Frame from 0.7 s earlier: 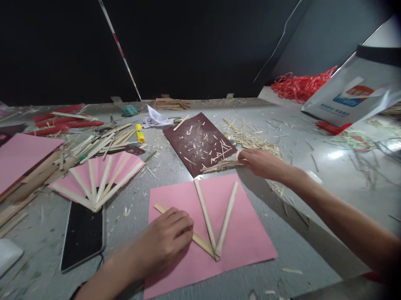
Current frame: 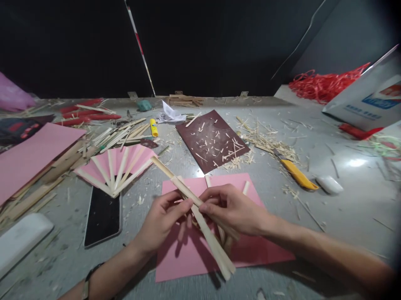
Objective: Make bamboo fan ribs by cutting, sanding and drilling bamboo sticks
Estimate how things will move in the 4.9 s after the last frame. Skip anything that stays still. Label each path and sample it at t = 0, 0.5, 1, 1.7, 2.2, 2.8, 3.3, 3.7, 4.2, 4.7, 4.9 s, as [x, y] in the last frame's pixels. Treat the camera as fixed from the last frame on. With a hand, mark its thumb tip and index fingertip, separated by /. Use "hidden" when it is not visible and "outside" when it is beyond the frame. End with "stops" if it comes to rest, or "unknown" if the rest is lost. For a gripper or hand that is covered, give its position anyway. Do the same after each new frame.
pale tapered bamboo rib: [204, 227] [195, 216] [201, 235] [191, 221] [212, 210] [198, 211] [198, 213] stops
pale bamboo rib: [206, 229] [196, 224] [198, 236] [192, 221] [217, 212] [233, 196] [231, 200] [231, 201] [226, 202] stops
pale bamboo rib: [202, 225] [215, 211] [204, 234] [190, 230] [215, 218] [242, 188] [238, 191] [241, 189] [241, 182] [238, 190] [234, 194]
thin yellowish bamboo stick: [180, 184] [204, 175] [212, 195] [249, 156] [265, 153] stops
left hand: [195, 201]/[197, 202] [189, 194]/[190, 198] [202, 214]/[203, 211] [190, 199]/[190, 204] [218, 194]/[215, 200] [190, 183]/[185, 181] [193, 189]/[180, 179] [190, 195]/[186, 189] [211, 246]/[215, 242] [216, 246]/[219, 245] [216, 244]/[219, 244]
right hand: [194, 210]/[197, 212] [207, 201]/[216, 203] [199, 224]/[194, 211] [252, 163]/[259, 164] [210, 221]/[219, 216] [230, 196]/[237, 200] [229, 203]/[235, 201] [230, 197]/[239, 196] [233, 182]/[238, 190] [235, 188]/[234, 190] [231, 193]/[233, 195]

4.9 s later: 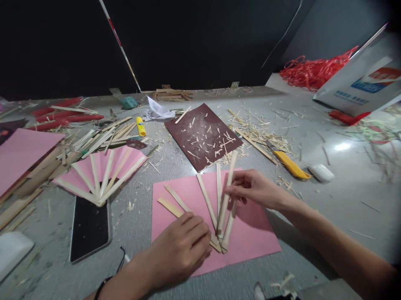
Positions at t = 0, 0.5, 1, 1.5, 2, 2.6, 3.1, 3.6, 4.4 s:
pale bamboo rib: [208, 206] [208, 206] [209, 207] [212, 206] [213, 207] [213, 206] [213, 206] [214, 206] [223, 210]
pale bamboo rib: [219, 200] [219, 200] [219, 200] [222, 202] [225, 207] [225, 208] [225, 208] [224, 207] [224, 203]
pale bamboo rib: [227, 192] [201, 207] [203, 213] stops
left hand: [211, 246]/[214, 246] [205, 245]/[205, 243] [206, 241]/[209, 228] [204, 238]/[211, 232] [206, 240]/[212, 235] [208, 243]/[215, 236] [208, 243]/[216, 236] [185, 221]/[187, 223] [188, 228]/[193, 224]
right hand: [223, 192]/[227, 193] [199, 207]/[203, 206] [214, 199]/[205, 197] [218, 203]/[206, 196] [223, 207]/[211, 195] [241, 230]/[228, 225] [241, 231]/[227, 222] [229, 231]/[210, 222] [240, 216]/[224, 213]

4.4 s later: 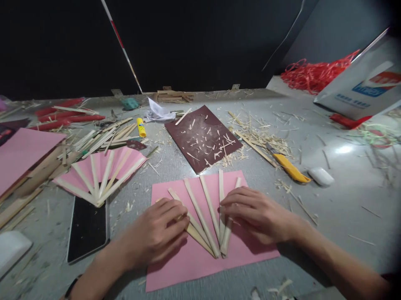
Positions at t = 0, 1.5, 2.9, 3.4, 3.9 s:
pale bamboo rib: [222, 206] [230, 208] stops
left hand: [185, 231]/[190, 227] [201, 242]/[209, 240] [106, 196]/[91, 210] unknown
right hand: [238, 219]/[221, 216] [227, 242]/[218, 243] [224, 247]/[213, 246] [226, 242]/[212, 240] [238, 248]/[216, 237]

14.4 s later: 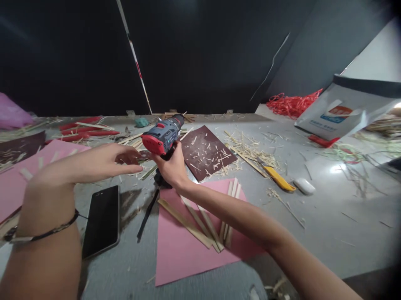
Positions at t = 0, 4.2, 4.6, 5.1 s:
yellowish flat bamboo rib: [184, 223] [190, 173] [191, 182] [192, 189]
pale tapered bamboo rib: [199, 219] [190, 174] [192, 182] [192, 188]
left hand: [146, 169]/[144, 156] [189, 151]/[198, 162] [195, 166]/[204, 171] [194, 180]/[202, 189]

